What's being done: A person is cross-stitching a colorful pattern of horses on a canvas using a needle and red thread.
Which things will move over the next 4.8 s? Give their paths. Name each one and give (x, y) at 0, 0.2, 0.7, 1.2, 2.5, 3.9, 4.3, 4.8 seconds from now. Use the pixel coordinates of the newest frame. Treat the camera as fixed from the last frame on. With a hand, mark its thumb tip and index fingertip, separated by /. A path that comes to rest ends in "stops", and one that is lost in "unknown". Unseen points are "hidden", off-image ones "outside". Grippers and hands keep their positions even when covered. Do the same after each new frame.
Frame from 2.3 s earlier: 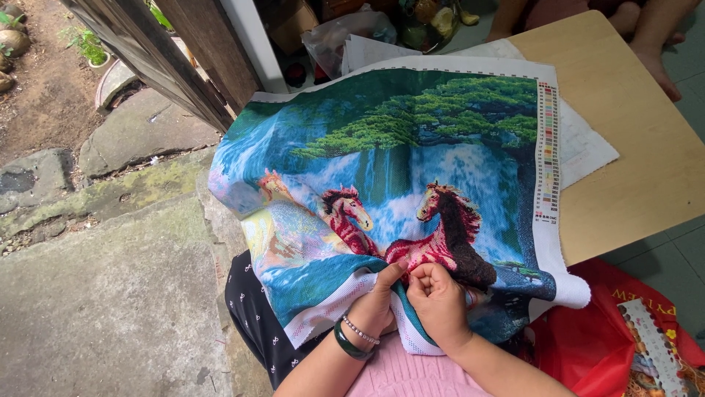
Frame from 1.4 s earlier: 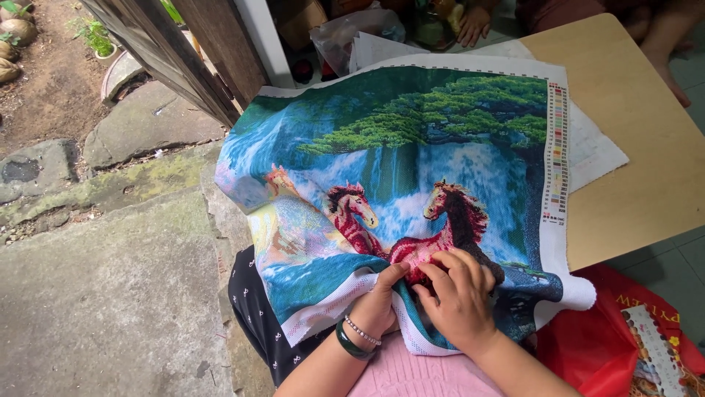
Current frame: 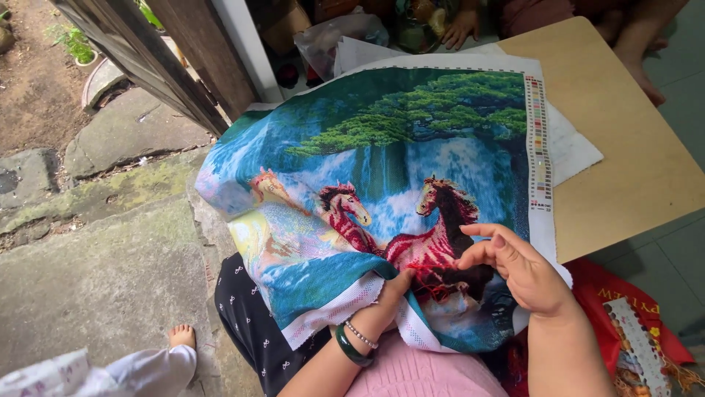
needle with red thread: (454, 262) (482, 270) (522, 271) (489, 261) (406, 256) (396, 263) (392, 271) (391, 266)
left hand: (409, 271)/(410, 271) (402, 268)/(401, 263) (391, 293)/(386, 300) (493, 323)/(487, 259) (372, 394)/(358, 368) (387, 353)/(404, 331) (396, 351)/(414, 331) (391, 353)/(409, 336)
right hand: (500, 236)/(464, 232) (511, 240)/(487, 242) (554, 242)/(531, 245) (511, 271)/(491, 261) (402, 260)/(418, 264) (397, 262)/(410, 263) stops

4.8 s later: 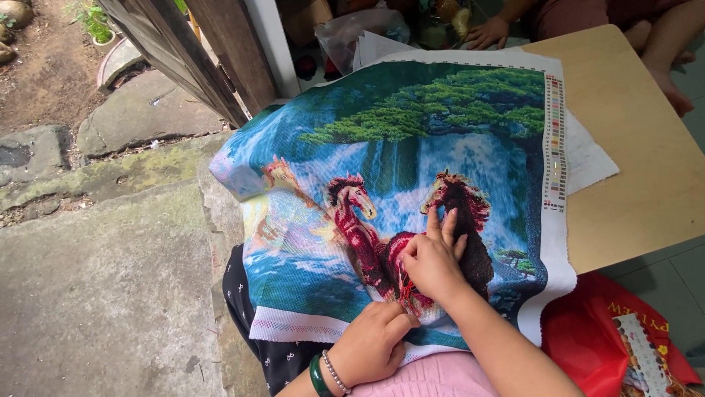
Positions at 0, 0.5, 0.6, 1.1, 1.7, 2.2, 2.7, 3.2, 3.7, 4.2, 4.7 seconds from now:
needle with red thread: (401, 259) (426, 237) (426, 239) (419, 250) (432, 243) (426, 249) (422, 250) (418, 252) stops
left hand: (398, 343)/(416, 327) (402, 377)/(417, 364) (396, 378)/(410, 353) (351, 383)/(356, 349) (403, 352)/(410, 344) (350, 317)/(344, 281) (407, 263)/(407, 259) (377, 302)/(387, 293) (411, 262)/(412, 254) (397, 272)/(402, 264) (407, 272)/(408, 252)
right hand: (403, 258)/(414, 262) (435, 232)/(431, 230) (440, 228)/(436, 227) (427, 256)/(417, 249) (440, 243)/(438, 240) (429, 250)/(430, 247) (427, 247)/(432, 247) (426, 250)/(428, 249) (426, 251)/(427, 244) (422, 253)/(418, 248) (423, 253)/(421, 248)

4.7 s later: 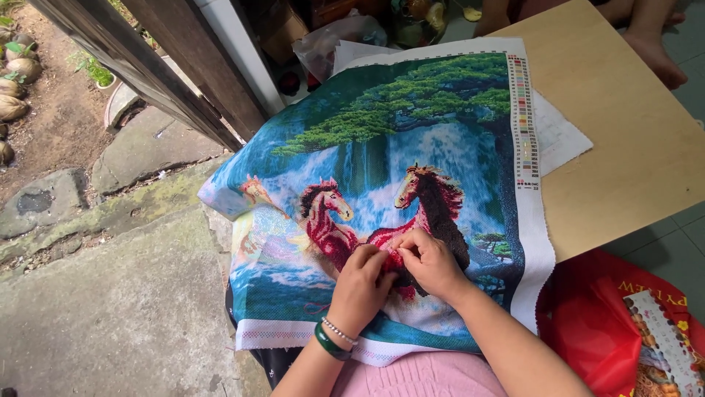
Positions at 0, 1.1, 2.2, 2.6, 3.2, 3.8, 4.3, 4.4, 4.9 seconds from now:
needle with red thread: (394, 250) (392, 253) (440, 229) (562, 209) (476, 210) (428, 222) (420, 229) stops
left hand: (388, 272)/(387, 253) (335, 281)/(342, 281) (364, 318)/(362, 319) (389, 293)/(385, 277) (414, 301)/(395, 296) (372, 273)/(378, 270) (386, 264)/(388, 263) (374, 273)/(377, 270) (396, 272)/(391, 246)
right hand: (404, 252)/(401, 248) (402, 254)/(406, 251) (472, 213)/(472, 212) (619, 190)/(623, 197) (507, 181)/(513, 179) (432, 213)/(434, 213) (425, 222)/(425, 223) (422, 226)/(424, 226) (429, 229)/(425, 223)

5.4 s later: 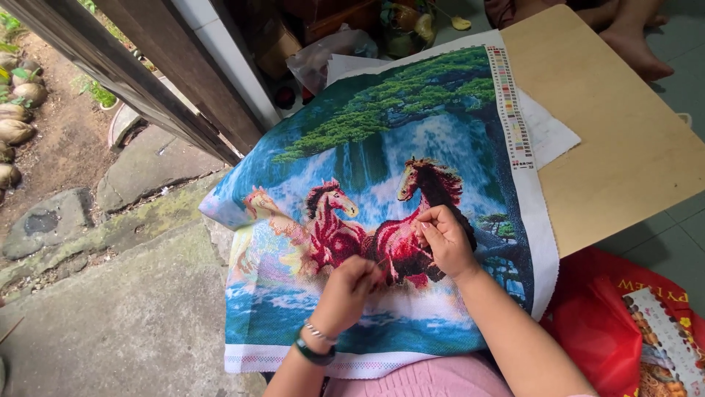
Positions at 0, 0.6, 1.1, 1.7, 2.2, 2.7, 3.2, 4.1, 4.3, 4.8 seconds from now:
needle with red thread: (416, 226) (419, 222) (414, 224) (406, 224) (424, 222) (506, 175) (657, 120) (400, 226) (421, 189) (650, 63)
left hand: (375, 279)/(379, 280) (325, 312)/(328, 313) (332, 308)/(335, 276) (276, 300)/(278, 286) (264, 299)/(245, 281) (428, 339)/(427, 286) (426, 342)/(426, 295) (406, 274)/(393, 247) (405, 274)/(393, 250) (407, 260)/(393, 237)
right hand: (423, 226)/(420, 221) (428, 216)/(424, 217) (422, 223)/(421, 219) (419, 219)/(417, 216) (439, 208)/(439, 207) (534, 155)/(540, 155) (699, 124)/(681, 125) (409, 229)/(401, 223) (426, 194)/(421, 188) (660, 60)/(645, 81)

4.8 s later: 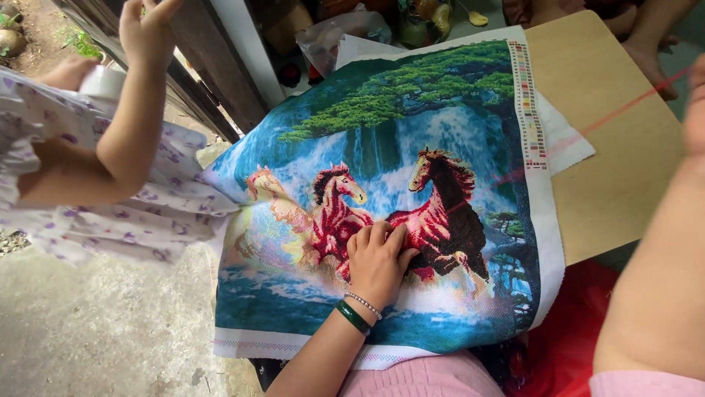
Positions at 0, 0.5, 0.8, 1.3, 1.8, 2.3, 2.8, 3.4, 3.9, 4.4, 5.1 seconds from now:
needle with red thread: (683, 73) (512, 170) (425, 220) (413, 254) (409, 236) (409, 238) (411, 266) (409, 268) (408, 234) (416, 219) (420, 221)
left hand: (416, 250)/(404, 226) (421, 255)/(407, 227) (419, 257)/(402, 229) (414, 260)/(401, 229) (415, 262)/(400, 230) (413, 263)/(399, 231) (406, 255)/(398, 230) (405, 259)/(397, 232) (408, 258)/(400, 235) (397, 242)/(397, 242) (413, 255)/(404, 245)

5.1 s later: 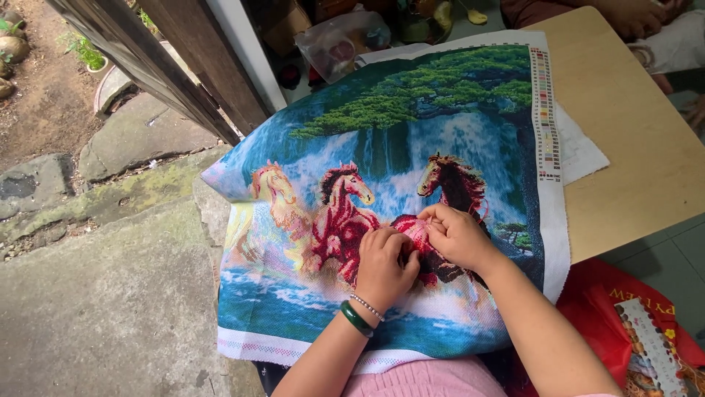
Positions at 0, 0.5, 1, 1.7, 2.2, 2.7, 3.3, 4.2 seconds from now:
needle with red thread: (423, 221) (431, 218) (425, 227) (489, 183) (580, 168) (690, 149) (411, 217) (414, 227)
left hand: (416, 255)/(407, 245) (415, 248)/(410, 232) (395, 219)/(404, 222) (411, 242)/(411, 230) (405, 244)/(411, 230) (408, 246)/(409, 231) (430, 262)/(402, 249) (404, 252)/(406, 246)
right hand: (431, 233)/(422, 222) (439, 226)/(422, 215) (433, 230)/(427, 234) (499, 181)/(495, 176) unknown

